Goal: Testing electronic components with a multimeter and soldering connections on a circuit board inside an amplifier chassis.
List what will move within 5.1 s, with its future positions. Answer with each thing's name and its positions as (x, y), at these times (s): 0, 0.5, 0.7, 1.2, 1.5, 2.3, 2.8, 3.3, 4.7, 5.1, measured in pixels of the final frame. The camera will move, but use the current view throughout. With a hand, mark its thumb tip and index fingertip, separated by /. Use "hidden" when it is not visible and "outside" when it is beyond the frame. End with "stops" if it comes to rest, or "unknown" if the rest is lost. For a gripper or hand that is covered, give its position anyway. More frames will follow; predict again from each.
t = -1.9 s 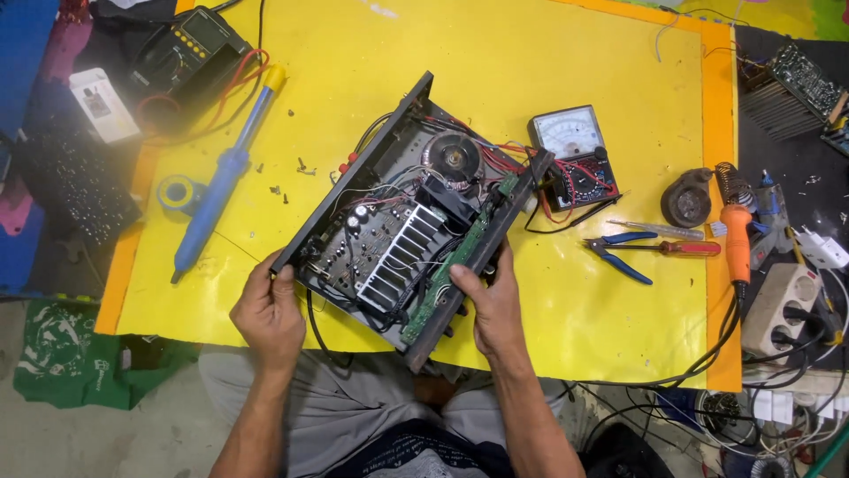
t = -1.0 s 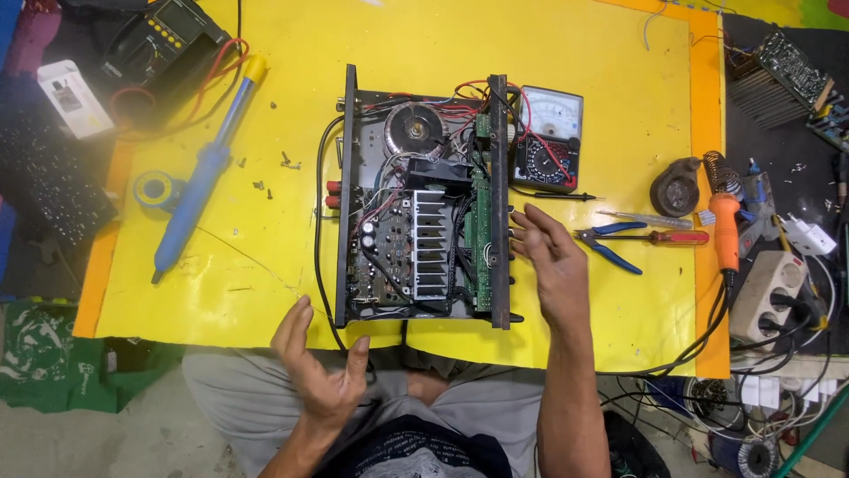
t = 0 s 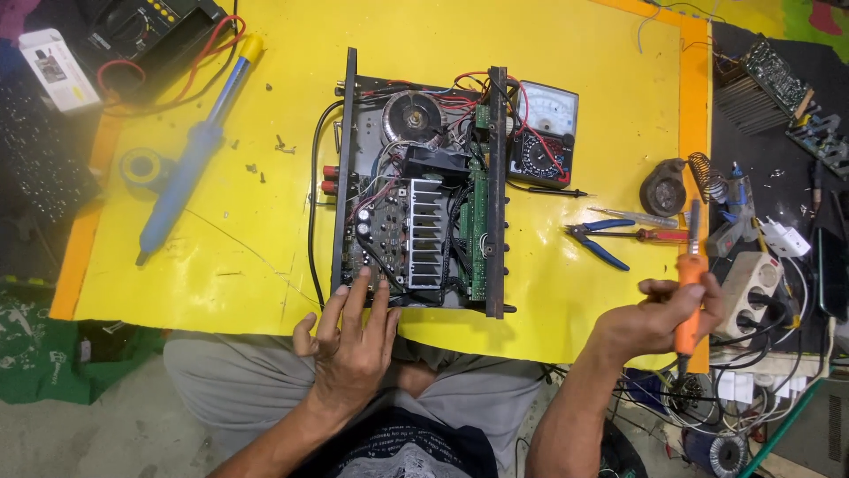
orange soldering iron: (690, 281) (530, 439) (516, 451) (474, 325) (492, 311) (580, 271) (569, 281) (563, 272) (534, 266) (531, 264)
thin solder wire strand: (272, 268) (279, 268) (269, 278) (283, 280) (286, 266) (288, 265) (291, 243) (295, 242) (287, 243) (288, 242)
left hand: (398, 306)/(384, 285) (385, 333)/(376, 324) (385, 351)/(381, 334) (392, 347)/(391, 339) (433, 335)/(429, 303) (448, 218)/(455, 215) (450, 219)/(454, 221) stops
right hand: (698, 291)/(702, 279) (535, 472)/(541, 457) (523, 464)/(540, 472) (456, 345)/(468, 343) (474, 323)/(491, 326) (577, 282)/(596, 270) (577, 286)/(590, 276) (557, 276)/(567, 270) (539, 274)/(549, 266) (537, 274)/(547, 266)

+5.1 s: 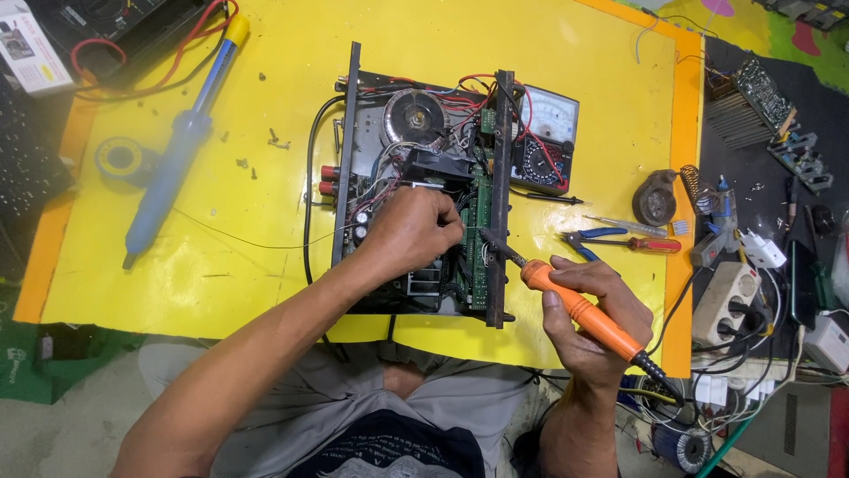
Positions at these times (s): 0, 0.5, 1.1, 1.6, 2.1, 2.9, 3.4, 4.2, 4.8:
orange soldering iron: (550, 284) (551, 284) (552, 285) (558, 289) (554, 290) (550, 291) (563, 294) (520, 243) (586, 269)
thin solder wire strand: (285, 247) (285, 248) (285, 247) (284, 245) (285, 245) (283, 246) (283, 247) (294, 219) (284, 242)
left hand: (460, 227)/(457, 235) (459, 226)/(455, 236) (458, 227)/(457, 235) (462, 229)/(458, 239) (461, 233)/(455, 242) (463, 233)/(456, 242) (458, 230)/(459, 241) (491, 248)/(498, 255) (454, 207)/(450, 212)
right hand: (546, 288)/(556, 280) (549, 287)/(558, 281) (550, 287)/(559, 281) (557, 292)/(567, 286) (550, 293)/(560, 287) (545, 295)/(556, 287) (564, 298)/(576, 285) (499, 256)/(514, 248) (587, 280)/(605, 271)

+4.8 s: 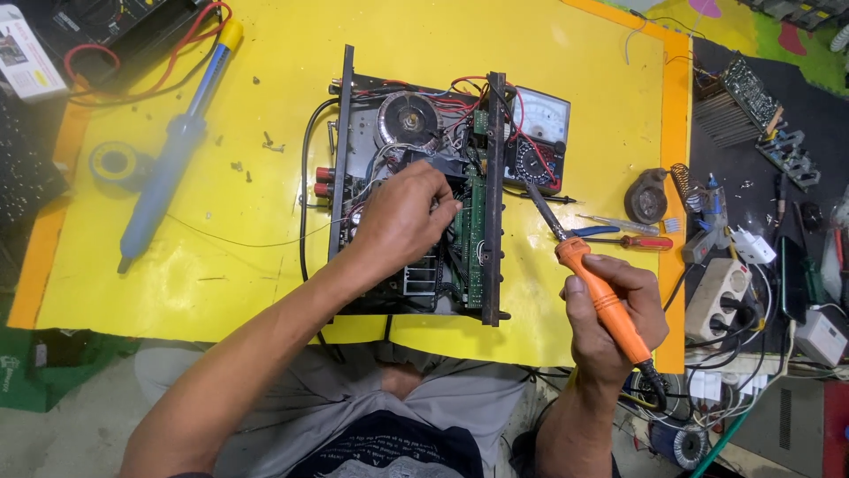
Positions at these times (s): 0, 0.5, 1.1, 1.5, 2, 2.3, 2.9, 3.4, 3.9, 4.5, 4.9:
orange soldering iron: (580, 266) (573, 264) (578, 280) (573, 282) (567, 299) (571, 273) (555, 306) (537, 296) (527, 293) (522, 291) (531, 295)
left hand: (449, 207)/(445, 212) (461, 202)/(452, 207) (471, 217)/(465, 221) (467, 221)/(465, 224) (473, 225)/(462, 231) (475, 226)/(462, 229) (467, 230)/(456, 226) (468, 231)/(455, 227) (473, 228)/(466, 231) (469, 230)/(457, 227) (468, 228)/(455, 224)
right hand: (581, 276)/(599, 268) (561, 275)/(576, 262) (570, 291)/(586, 280) (566, 297)/(585, 281) (568, 299)/(575, 294) (549, 283)/(565, 272) (557, 299)/(562, 297) (533, 286)/(540, 288) (521, 281)/(522, 289) (516, 280)/(522, 285) (527, 284)/(534, 287)

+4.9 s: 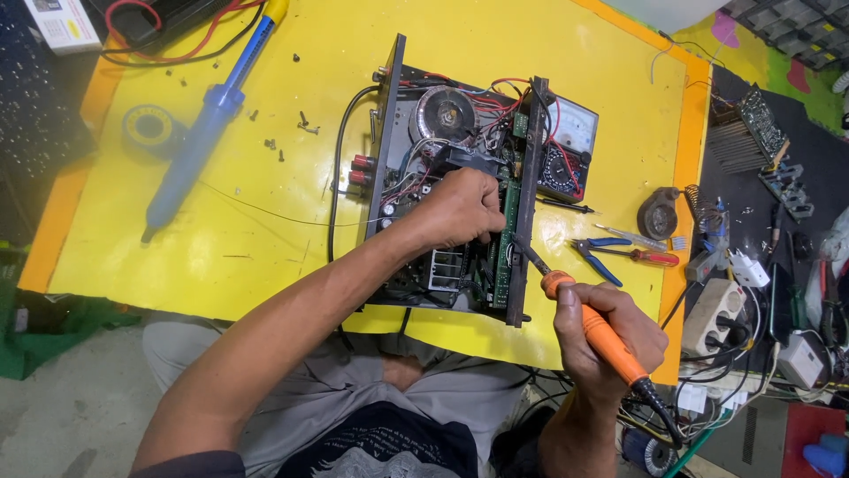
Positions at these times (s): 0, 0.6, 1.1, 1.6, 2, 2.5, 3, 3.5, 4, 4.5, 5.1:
orange soldering iron: (570, 299) (552, 299) (564, 307) (600, 283) (599, 284) (551, 285) (606, 300) (598, 355) (600, 362) (587, 362) (584, 359)
thin solder wire strand: (308, 223) (308, 222) (309, 222) (314, 222) (320, 223) (339, 243) (338, 268) (329, 260) (323, 247) stops
left hand: (500, 228)/(491, 223) (499, 226)/(491, 223) (499, 226)/(491, 222) (500, 228)/(495, 229) (502, 238)/(490, 241) (512, 286)/(512, 291) (488, 292)/(486, 290) (484, 292)/(478, 296) (490, 298)/(485, 296) stops
right hand: (569, 288)/(574, 292) (543, 283)/(548, 288) (559, 294)/(565, 299) (581, 296)/(612, 278) (569, 298)/(591, 282) (515, 297)/(539, 286) (596, 317)/(615, 291) (606, 359)/(613, 344) (608, 369)/(615, 355) (589, 366)/(601, 358) (587, 364)/(599, 355)

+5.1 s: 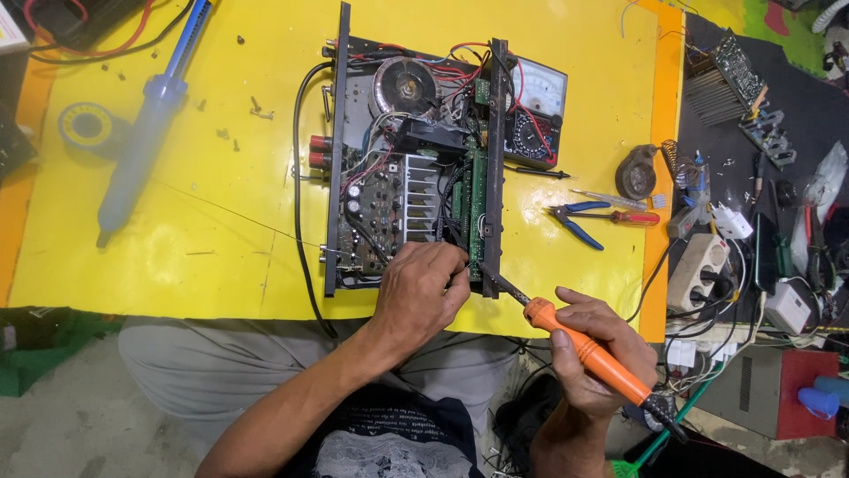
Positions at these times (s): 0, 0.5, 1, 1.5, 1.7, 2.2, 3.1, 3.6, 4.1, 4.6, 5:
orange soldering iron: (556, 325) (545, 330) (546, 330) (572, 335) (566, 306) (543, 300) (556, 338) (547, 339) (538, 341) (528, 345) (540, 350)
thin solder wire strand: (281, 232) (279, 233) (281, 232) (285, 243) (286, 243) (284, 258) (284, 242) stops
left hand: (459, 271)/(460, 270) (460, 271)/(459, 274) (461, 270)/(460, 275) (457, 280)/(453, 281) (468, 301)/(462, 296) (455, 296)/(454, 286) (458, 266)/(456, 266) stops
right hand: (558, 330)/(571, 319) (540, 338)/(551, 327) (540, 338)/(553, 328) (575, 345)/(586, 331) (543, 331)/(560, 309) (525, 325)/(534, 306) (565, 341)/(566, 329) (552, 341)/(555, 327) (534, 346)/(544, 333) (521, 356)/(526, 340) (539, 362)/(543, 346)

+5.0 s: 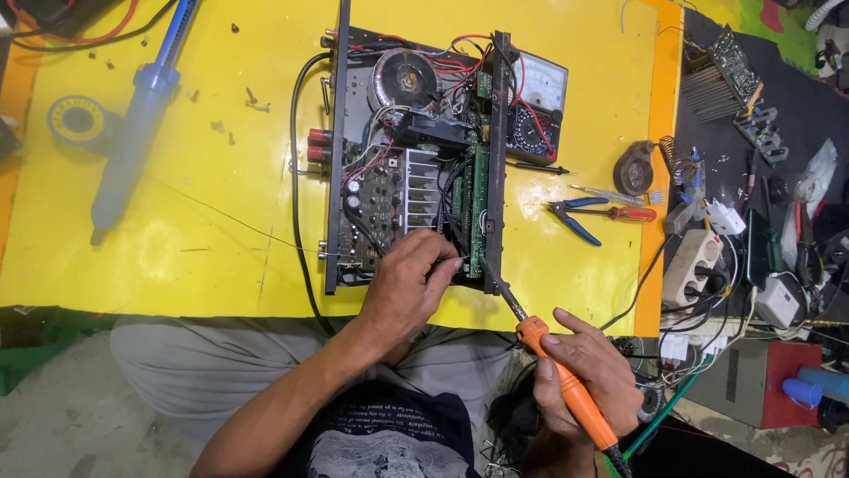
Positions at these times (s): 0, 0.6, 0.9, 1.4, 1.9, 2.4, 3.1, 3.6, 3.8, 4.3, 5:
orange soldering iron: (544, 347) (534, 340) (553, 349) (538, 283) (508, 292) (555, 336) (550, 333) (546, 338) (544, 336) (556, 346) (507, 306)
thin solder wire strand: (281, 240) (282, 237) (281, 237) (294, 231) (308, 248) (296, 239) (292, 235) (289, 231) (286, 229) (285, 230) (292, 243)
left hand: (457, 262)/(453, 262) (457, 262)/(454, 261) (457, 262)/(453, 261) (469, 295)/(468, 282) (478, 309)/(470, 301) (463, 263)/(460, 261) (462, 260)/(461, 260) (462, 263)/(460, 261) (462, 263)/(461, 259) (460, 264)/(459, 261) (476, 320)/(469, 313)
right hand: (543, 359)/(547, 343) (531, 348)/(535, 334) (560, 362)/(566, 343) (500, 311)/(529, 285) (485, 311)/(502, 300) (557, 344)/(562, 331) (548, 335)/(553, 325) (542, 340)/(552, 336) (541, 338)/(551, 331) (558, 350)/(565, 340) (484, 318)/(498, 311)

